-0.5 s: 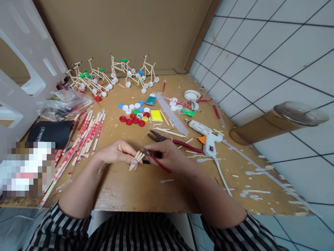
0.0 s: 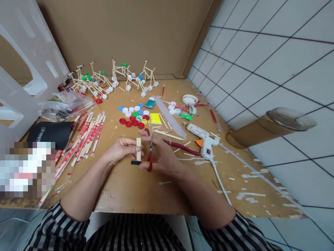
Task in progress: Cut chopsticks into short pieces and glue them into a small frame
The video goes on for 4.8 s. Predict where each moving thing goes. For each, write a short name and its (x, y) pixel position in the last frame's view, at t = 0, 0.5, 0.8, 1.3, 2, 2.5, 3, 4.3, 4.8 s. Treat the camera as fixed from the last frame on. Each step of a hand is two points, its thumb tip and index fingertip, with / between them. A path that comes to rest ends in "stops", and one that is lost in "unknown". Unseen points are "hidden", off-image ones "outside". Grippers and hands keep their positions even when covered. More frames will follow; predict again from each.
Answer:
bundle of short chopstick pieces: (139, 149) (139, 148) (139, 147) (138, 145) (139, 148) (138, 146) (139, 147) (136, 139) (136, 139)
left hand: (143, 148)/(144, 150) (142, 145)/(144, 147) (144, 146)/(144, 146) (144, 143)/(142, 144) (140, 142)/(142, 143) (141, 142)/(143, 144) (145, 144)/(144, 145) (138, 140)/(142, 141) (138, 139)/(141, 140)
right hand: (139, 168)/(139, 140) (137, 161)/(139, 140) (136, 160)/(139, 139) (135, 159)/(138, 136) (135, 160)/(140, 141) (134, 161)/(141, 141) (134, 162)/(138, 138) (149, 147)/(141, 139) (151, 147)/(142, 140)

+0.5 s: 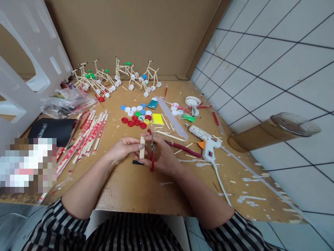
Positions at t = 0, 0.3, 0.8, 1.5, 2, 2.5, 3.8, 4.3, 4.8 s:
bundle of short chopstick pieces: (142, 148) (142, 147) (140, 145) (142, 147) (141, 146) (142, 146) (139, 138) stops
left hand: (146, 145)/(147, 147) (148, 146)/(146, 146) (147, 143)/(144, 144) (144, 142)/(145, 143) (145, 141)/(146, 144) (148, 144)/(147, 145) (141, 140)/(144, 140) stops
right hand: (139, 161)/(142, 139) (138, 159)/(142, 139) (138, 159)/(141, 136) (137, 159)/(143, 141) (137, 160)/(144, 141) (137, 161)/(141, 137) (152, 147)/(144, 139) stops

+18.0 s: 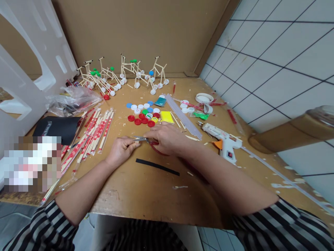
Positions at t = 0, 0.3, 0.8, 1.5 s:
bundle of short chopstick pieces: (137, 142) (137, 142) (137, 142) (144, 153)
red-handled scissors: (151, 142) (151, 142) (161, 140) (157, 151)
left hand: (140, 143)/(143, 146) (140, 143)/(141, 146) (144, 143)/(144, 147) (151, 152)/(149, 155)
right hand: (151, 141)/(146, 142) (152, 140)/(149, 143) (152, 141)/(148, 127) (146, 156)/(144, 139)

